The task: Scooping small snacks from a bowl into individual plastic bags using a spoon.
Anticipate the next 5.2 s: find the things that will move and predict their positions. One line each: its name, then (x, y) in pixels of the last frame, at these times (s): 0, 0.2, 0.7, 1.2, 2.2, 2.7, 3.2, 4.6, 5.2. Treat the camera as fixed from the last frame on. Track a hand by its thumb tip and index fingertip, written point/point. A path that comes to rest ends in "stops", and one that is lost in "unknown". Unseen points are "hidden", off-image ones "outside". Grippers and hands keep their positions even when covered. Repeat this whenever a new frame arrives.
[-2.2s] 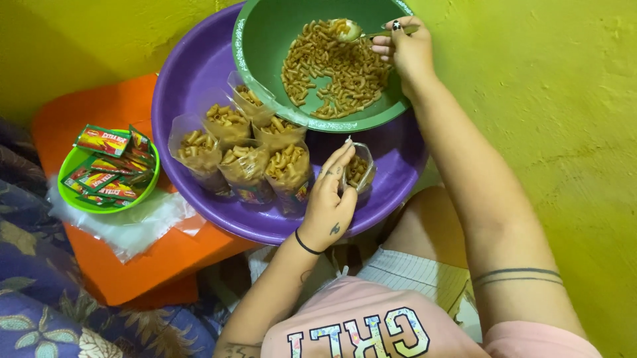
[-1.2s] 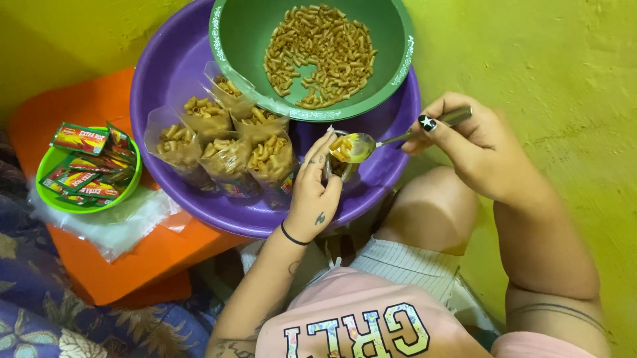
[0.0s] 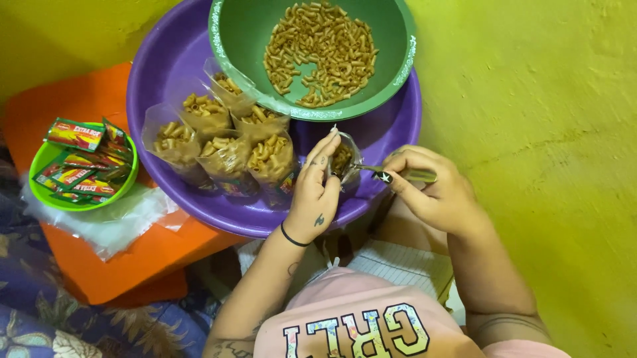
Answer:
metal spoon: (374, 169) (377, 160) (370, 167) (377, 162) (372, 170) (374, 158) (373, 166) (397, 159) (400, 156)
right hand: (384, 176)/(386, 179) (384, 167)/(385, 169) (378, 168)/(381, 175) (387, 163)/(387, 172) (377, 171)/(380, 180) (384, 163)/(381, 172) (378, 176)/(380, 177) (409, 153)/(409, 168) (423, 142)/(415, 157)

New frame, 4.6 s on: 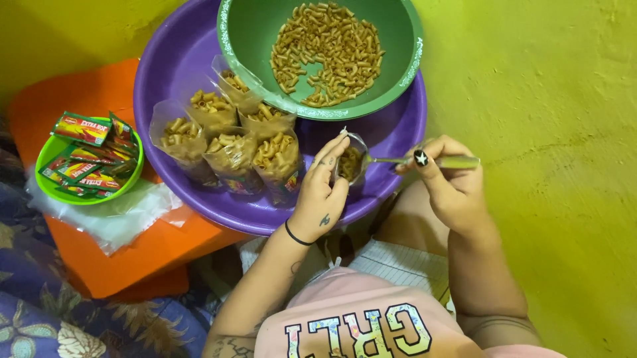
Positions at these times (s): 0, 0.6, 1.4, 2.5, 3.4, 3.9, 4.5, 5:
metal spoon: (403, 160) (406, 157) (382, 165) (369, 41) (356, 48) (355, 48) (390, 80) (414, 142)
right hand: (416, 155)/(415, 169) (429, 144)/(420, 159) (392, 166)/(392, 176) (403, 25)/(392, 27) (382, 41)/(380, 38) (375, 47)/(379, 36) (419, 69)/(416, 65) (439, 147)/(438, 140)

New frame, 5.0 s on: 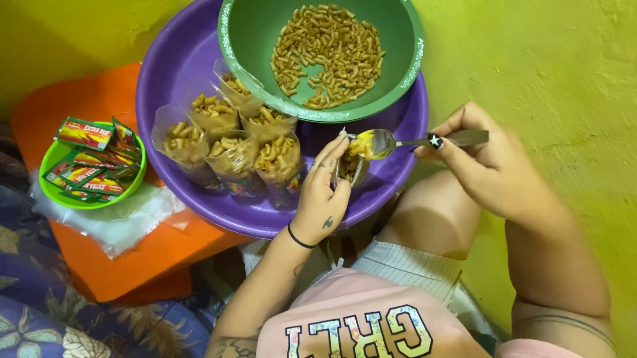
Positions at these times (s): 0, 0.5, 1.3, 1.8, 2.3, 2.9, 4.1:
metal spoon: (414, 142) (398, 154) (379, 171) (373, 172) (375, 169) (380, 169) (376, 172)
right hand: (439, 147)/(438, 140) (421, 176)/(410, 161) (395, 180)/(394, 184) (391, 182)/(389, 185) (392, 178)/(390, 184) (391, 176)/(390, 173) (385, 177)/(386, 181)

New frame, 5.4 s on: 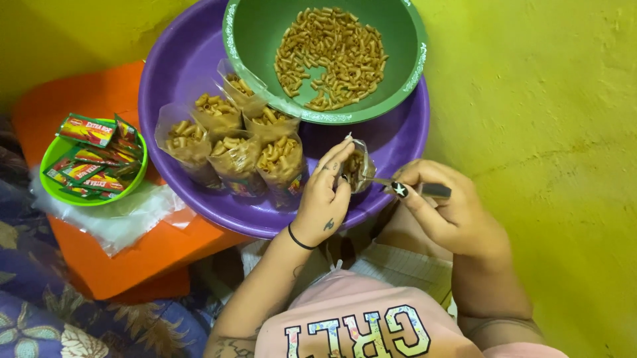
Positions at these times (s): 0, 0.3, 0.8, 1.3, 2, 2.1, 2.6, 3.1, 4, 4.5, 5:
metal spoon: (388, 183) (386, 173) (384, 180) (374, 175) (381, 172) (385, 174) (399, 173) (375, 175) (375, 33) (350, 55) (352, 43)
right hand: (401, 188)/(398, 193) (397, 182)/(391, 180) (396, 188)/(396, 189) (387, 187)/(383, 187) (389, 178)/(388, 184) (396, 178)/(396, 183) (408, 174)/(406, 183) (390, 182)/(393, 183) (409, 11)/(395, 15) (374, 31)/(373, 34) (374, 27)/(372, 27)

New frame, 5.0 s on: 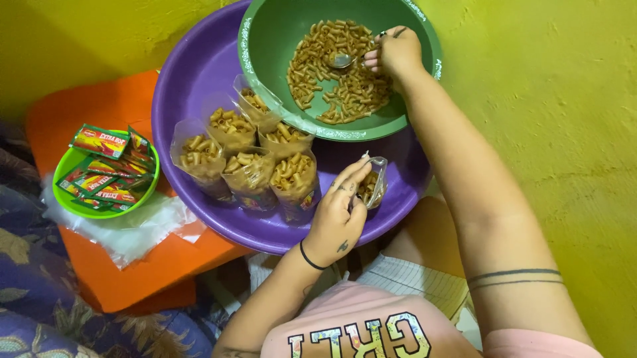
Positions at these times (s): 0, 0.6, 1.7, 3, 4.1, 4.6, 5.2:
metal spoon: (362, 55) (363, 52) (441, 153) (395, 197) (400, 204) (395, 194) (403, 197)
right hand: (384, 39)/(382, 39) (386, 41)/(379, 41) (476, 165)/(471, 148) (405, 206)/(403, 212) (415, 211)/(413, 221) (406, 208)/(404, 206) (418, 201)/(414, 213)

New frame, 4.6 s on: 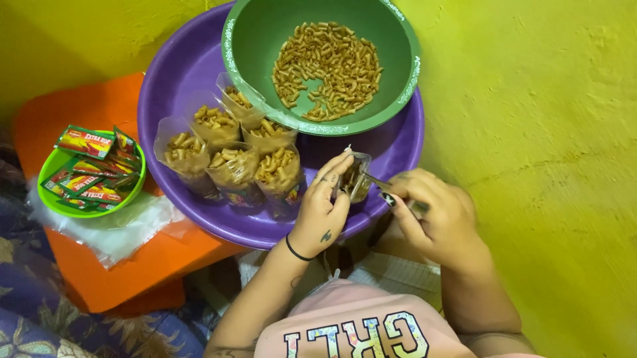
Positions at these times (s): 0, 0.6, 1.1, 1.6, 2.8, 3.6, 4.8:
metal spoon: (380, 184) (388, 187) (386, 182) (382, 185) (406, 173) (359, 55) (364, 36)
right hand: (391, 196)/(390, 196) (402, 191)/(400, 203) (399, 192)/(398, 194) (396, 194)/(399, 205) (421, 180)/(421, 178) (392, 36)/(378, 38) (394, 27)/(380, 26)

